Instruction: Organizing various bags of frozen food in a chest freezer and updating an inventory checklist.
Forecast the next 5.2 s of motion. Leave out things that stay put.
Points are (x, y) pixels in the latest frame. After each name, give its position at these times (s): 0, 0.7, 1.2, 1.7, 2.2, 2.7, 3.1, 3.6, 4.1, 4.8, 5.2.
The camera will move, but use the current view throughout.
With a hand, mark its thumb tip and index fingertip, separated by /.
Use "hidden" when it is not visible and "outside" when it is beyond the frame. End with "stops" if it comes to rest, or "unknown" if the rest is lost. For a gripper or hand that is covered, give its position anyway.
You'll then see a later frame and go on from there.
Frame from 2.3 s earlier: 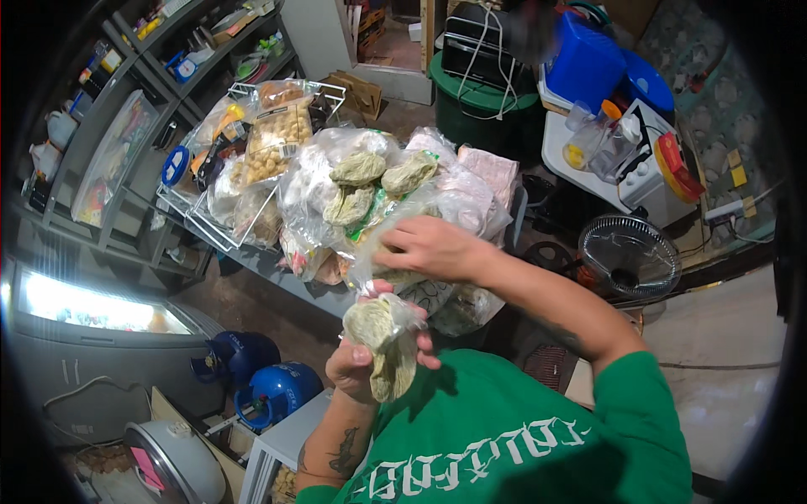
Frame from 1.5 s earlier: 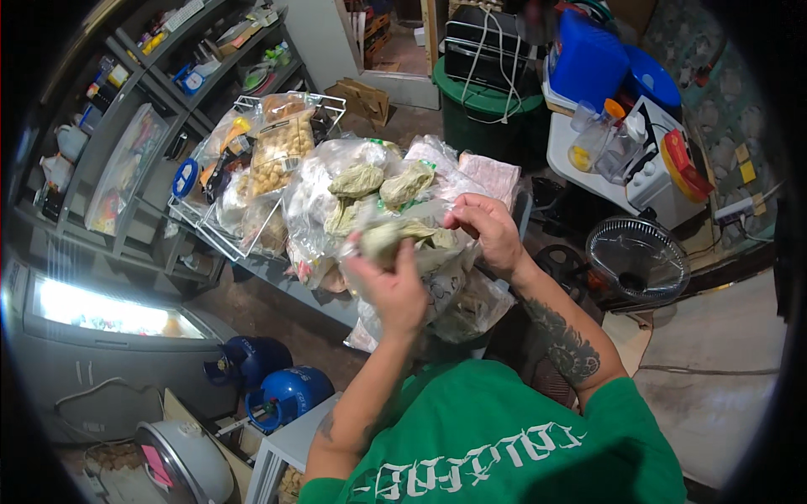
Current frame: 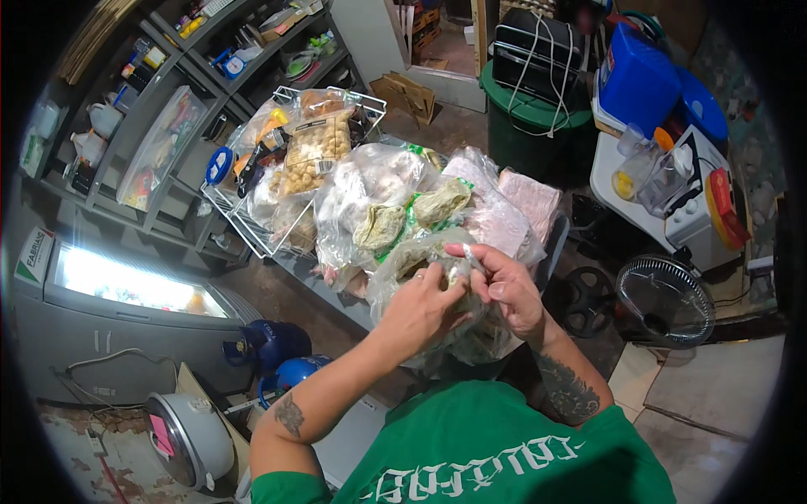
translucent plastic bag of green food packets: (426, 283) (432, 294) (433, 306) (443, 288) (444, 289) (432, 297) (433, 289) (433, 280) (427, 285) (424, 293) (421, 288)
wrapped green food packet: (380, 227) (358, 217) hidden hidden hidden hidden hidden hidden hidden hidden hidden
wrapped green food packet: (440, 203) (440, 203) (440, 203) (451, 199) (429, 251) hidden hidden hidden hidden hidden hidden
left hand: (457, 312)/(457, 275) (372, 240)/(364, 215) (466, 259)/(461, 249) (437, 217)/(431, 191) (432, 280)/(410, 244) (387, 216)/(386, 211) (414, 222)/(410, 226) (418, 229)/(422, 241) (415, 233)/(411, 236) (416, 235)/(417, 242) (418, 232)/(418, 234)
right hand: (497, 286)/(455, 247) (507, 261)/(467, 224) (497, 286)/(462, 238) (515, 271)/(473, 227) (508, 243)/(468, 224) (454, 259)/(451, 270) (427, 241)/(424, 249) (442, 232)/(435, 222) (437, 252)/(434, 243) (432, 271)/(439, 246) (428, 247)/(426, 253)

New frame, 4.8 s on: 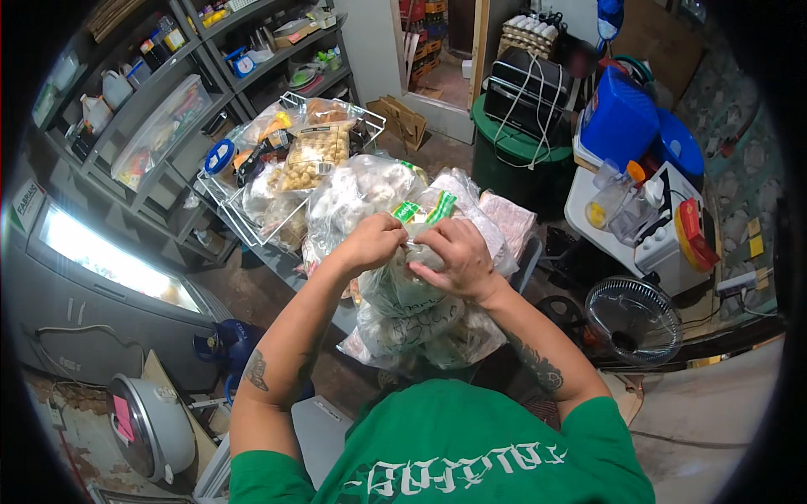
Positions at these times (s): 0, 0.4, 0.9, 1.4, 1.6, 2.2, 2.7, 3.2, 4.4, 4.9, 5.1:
translucent plastic bag of green food packets: (406, 287) (403, 283) (402, 278) (400, 296) (409, 287) (409, 296) (407, 297) (406, 292) (408, 250) (347, 467) outside
left hand: (402, 235)/(401, 243) (405, 232)/(404, 235) (376, 251)/(382, 246) (405, 246)/(403, 252) (404, 262)/(403, 261) (386, 252)/(386, 254) (389, 254)/(385, 257) (390, 252)/(387, 249) (378, 386)/(372, 383) outside/(334, 490) outside
right hand: (416, 265)/(424, 242) (414, 243)/(411, 250) (432, 272)/(448, 279) (406, 272)/(418, 271) (411, 232)/(415, 238) (402, 259)/(399, 252) (399, 255)/(398, 248) (404, 252)/(403, 245) (400, 204)/(422, 214) (323, 387)/(326, 378) outside

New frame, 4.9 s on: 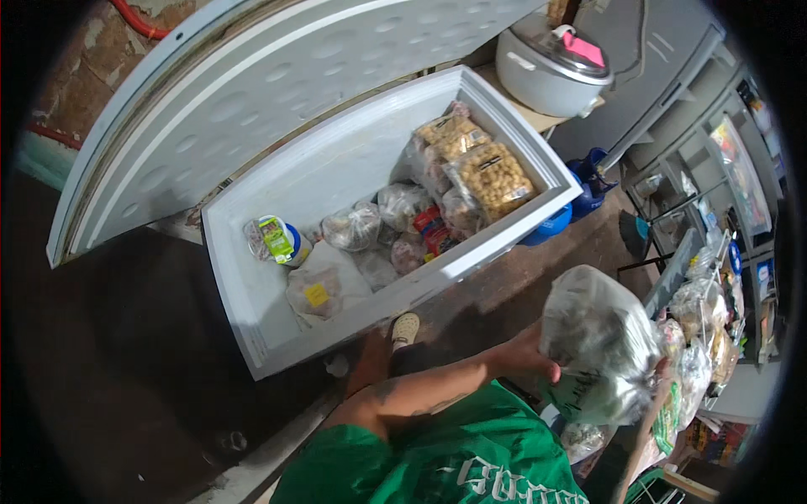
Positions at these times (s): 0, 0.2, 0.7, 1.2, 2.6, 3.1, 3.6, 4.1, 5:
translucent plastic bag of green food packets: (598, 343) (498, 316) (318, 239) (296, 222) hidden hidden hidden hidden hidden
black pen: hidden hidden hidden hidden hidden (601, 44) (587, 35) (593, 9) (596, 21)
left hand: (553, 395)/(587, 321) (445, 321)/(490, 309) (277, 220)/(296, 218) (276, 200)/(300, 202) (452, 194)/(456, 204) (598, 222)/(590, 220) (556, 44)/(550, 42) (572, 32)/(571, 31) (575, 44)/(572, 42)
right hand: (668, 360)/(652, 350) (560, 331)/(539, 322) (479, 356)/(491, 342) (474, 446)/(484, 446) (496, 411)/(507, 405) (573, 353)/(574, 351) (667, 236)/(667, 234) (617, 101)/(612, 86) (600, 81)/(598, 67)

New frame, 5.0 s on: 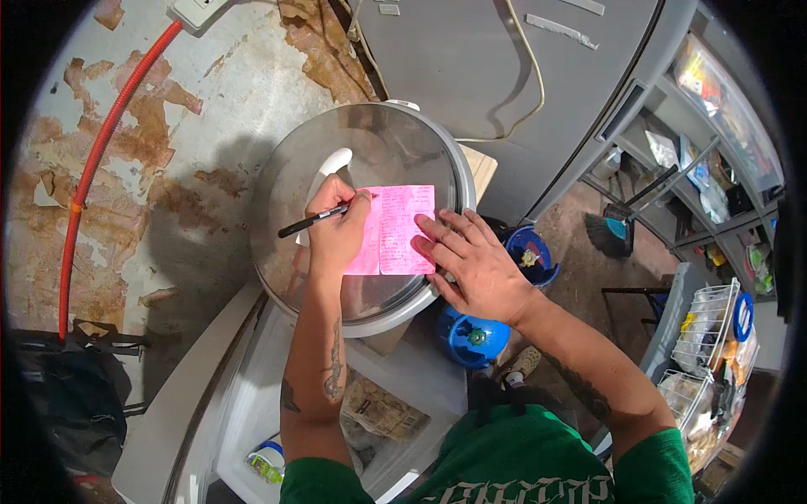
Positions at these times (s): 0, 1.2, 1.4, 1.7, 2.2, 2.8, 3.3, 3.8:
black pen: (322, 217) (327, 231) (324, 234) (323, 239) (327, 245) (312, 247) (331, 253) (321, 250)
left hand: (366, 192)/(354, 204) (373, 213)/(359, 222) (372, 217)/(358, 226) (371, 219)/(357, 229) (373, 217)/(361, 228) (359, 215)/(347, 227) (370, 220)/(357, 232) (364, 216)/(355, 225)
right hand: (439, 275)/(423, 242) (432, 278)/(417, 247) (435, 277)/(415, 246) (432, 278)/(418, 244) (409, 301)/(390, 255) stops

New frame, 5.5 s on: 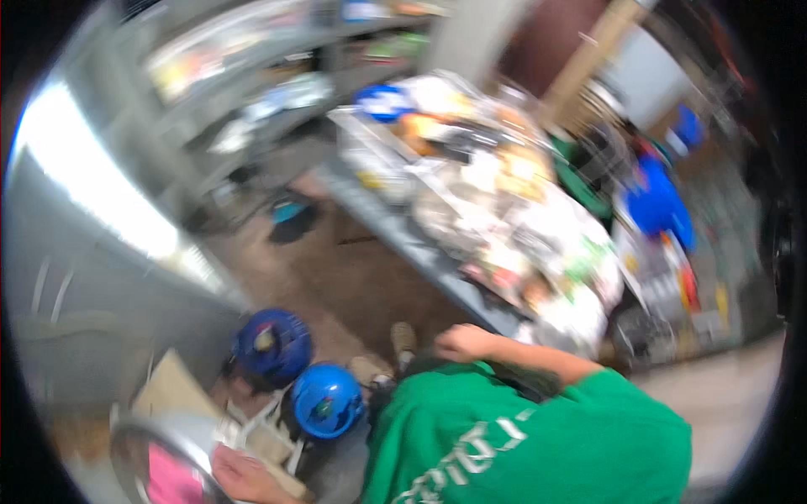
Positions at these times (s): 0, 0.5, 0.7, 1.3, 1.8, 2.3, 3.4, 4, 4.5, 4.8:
white plastic bag with black marker writing: (570, 321) (570, 321) (570, 321) (568, 317) (597, 329) (571, 327) (574, 330) (577, 333) (570, 341) (588, 333)
left hand: (223, 452)/(220, 444) (392, 335)/(386, 323) (435, 323)/(431, 318) (564, 313)/(561, 306) (620, 300)/(613, 307) (588, 287)/(579, 289) (584, 300)/(585, 298) (568, 353)/(578, 341) (550, 363)/(563, 352) (575, 346)/(583, 336)
right hand: (440, 355)/(446, 352) (474, 353)/(471, 336) (526, 355)/(523, 349) (582, 341)/(563, 341) (601, 358)/(592, 343) (600, 352)/(587, 340) (585, 333)/(584, 325) (587, 356)/(595, 352) (578, 371)/(586, 367) (594, 356)/(604, 355)

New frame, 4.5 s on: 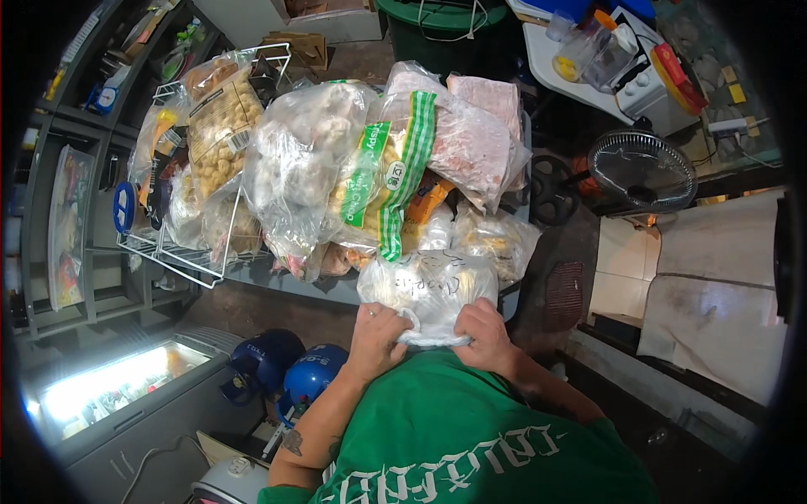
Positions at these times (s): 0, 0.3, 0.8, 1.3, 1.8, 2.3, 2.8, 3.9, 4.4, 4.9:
white plastic bag with black marker writing: (429, 292) (430, 288) (435, 312) (427, 302) (411, 309) (406, 314) (413, 311) (399, 294) (465, 269) (456, 262)
wrapped packet of pale mixed food: hidden hidden hidden hidden hidden (410, 319) (410, 319) (431, 282) (357, 259) (349, 157)
left hand: (402, 341)/(409, 324) (405, 325)/(403, 313) (395, 365)/(395, 355) (392, 298)/(384, 272) (312, 278)/(320, 269) (307, 326)/(291, 296) (346, 366)/(303, 326) (366, 352)/(335, 330) (369, 270)/(335, 215) (455, 313)/(458, 290)
right hand: (456, 337)/(460, 333) (453, 326)/(467, 323) (460, 373)/(465, 367) (448, 298)/(448, 290) (548, 278)/(534, 289) (520, 339)/(512, 299) (470, 356)/(469, 315) (447, 255)/(430, 235) (437, 292)/(428, 270) (416, 289)/(416, 272)

